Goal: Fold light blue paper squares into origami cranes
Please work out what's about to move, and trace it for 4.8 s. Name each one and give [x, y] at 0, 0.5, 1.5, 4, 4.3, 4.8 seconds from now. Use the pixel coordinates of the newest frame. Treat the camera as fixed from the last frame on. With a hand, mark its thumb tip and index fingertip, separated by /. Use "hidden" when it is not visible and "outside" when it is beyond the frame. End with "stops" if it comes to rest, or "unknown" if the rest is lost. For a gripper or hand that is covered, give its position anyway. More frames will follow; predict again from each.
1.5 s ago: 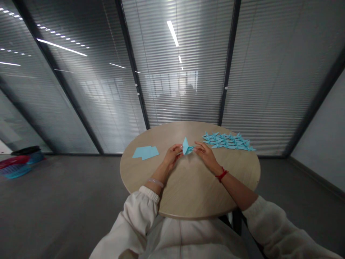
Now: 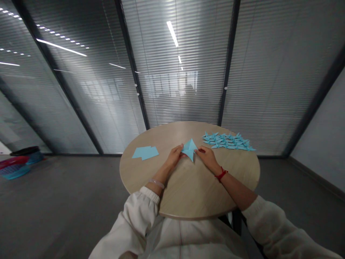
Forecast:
partly folded light blue origami paper: [190, 150] [189, 148] [190, 144] [183, 156] stops
right hand: [195, 150]/[195, 152] [196, 149]/[196, 148] [192, 155]/[189, 154] [192, 157]/[185, 154] [192, 158]/[185, 155] [189, 158]/[186, 153]

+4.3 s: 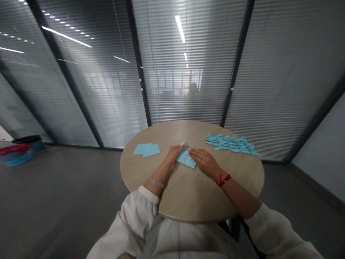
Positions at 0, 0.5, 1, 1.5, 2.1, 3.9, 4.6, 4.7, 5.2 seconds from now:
right hand: [194, 159]/[187, 155] [192, 158]/[189, 154] [192, 152]/[192, 156] [191, 154]/[193, 158] [188, 153]/[190, 157] [188, 157]/[191, 162] stops

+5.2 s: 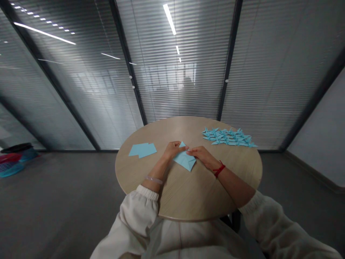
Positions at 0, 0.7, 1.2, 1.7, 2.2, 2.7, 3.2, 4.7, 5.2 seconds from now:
partly folded light blue origami paper: [184, 158] [184, 158] [183, 156] [184, 152] [190, 151] [192, 150] [189, 155] [186, 145] [188, 146]
left hand: [189, 148]/[182, 150] [188, 148]/[185, 146] [187, 145]/[182, 144] [184, 142]/[180, 142] [185, 145]/[183, 145] [185, 144]/[185, 144] [184, 140]/[188, 148] [188, 146]/[188, 147] [191, 147]/[191, 150]
right hand: [187, 153]/[187, 158] [186, 154]/[188, 158] [187, 153]/[188, 157] [190, 148]/[190, 150] [196, 143]/[195, 146] [198, 141]/[198, 145] [192, 145]/[192, 147] [190, 148]/[191, 147] [191, 147]/[193, 148]

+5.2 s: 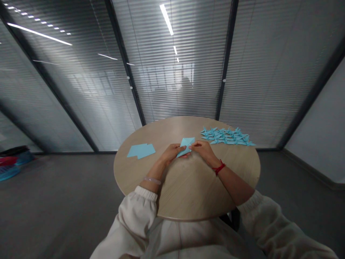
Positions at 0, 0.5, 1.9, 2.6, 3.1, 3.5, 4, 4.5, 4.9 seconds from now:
partly folded light blue origami paper: [186, 146] [186, 147] [188, 146] [191, 144] [193, 142] [193, 142] [195, 140] [195, 140] [191, 142]
right hand: [189, 147]/[191, 148] [189, 148]/[193, 143] [189, 148]/[193, 139] [192, 143]/[196, 137] [195, 141]/[200, 134] [195, 141]/[200, 133] [197, 139]/[202, 133] [197, 139]/[203, 132] [193, 142]/[198, 134]

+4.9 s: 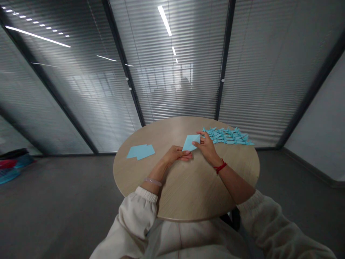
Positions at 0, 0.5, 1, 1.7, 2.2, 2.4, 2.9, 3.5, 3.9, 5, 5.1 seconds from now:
partly folded light blue origami paper: [191, 142] [191, 142] [189, 144] [186, 140] [185, 140] [184, 139] [187, 138] [189, 136] [193, 135] stops

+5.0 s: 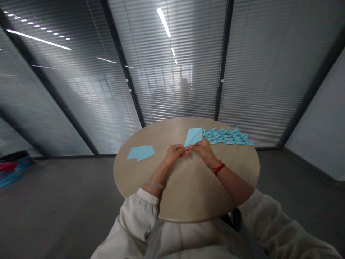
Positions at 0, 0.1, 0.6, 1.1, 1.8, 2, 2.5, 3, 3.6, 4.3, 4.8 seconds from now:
partly folded light blue origami paper: [194, 136] [193, 136] [191, 136] [186, 141] [185, 144] [185, 145] [186, 146] [186, 145] [186, 143] [186, 142] [183, 141]
left hand: [189, 148]/[188, 151] [189, 148]/[188, 151] [188, 147]/[187, 150] [188, 149]/[181, 137] [184, 144]/[181, 142] [185, 146]/[182, 145] [187, 149]/[184, 145] [185, 147]/[183, 145] [185, 145]/[184, 145] [184, 145]/[184, 145] [183, 142]/[184, 144]
right hand: [189, 146]/[195, 140] [190, 145]/[195, 139] [194, 140]/[197, 139] [191, 144]/[191, 138] [191, 145]/[192, 137] [191, 145]/[194, 139] [188, 146]/[192, 137] [193, 145]/[194, 132] [192, 144]/[196, 135] [193, 143]/[196, 134] [192, 148]/[185, 145]

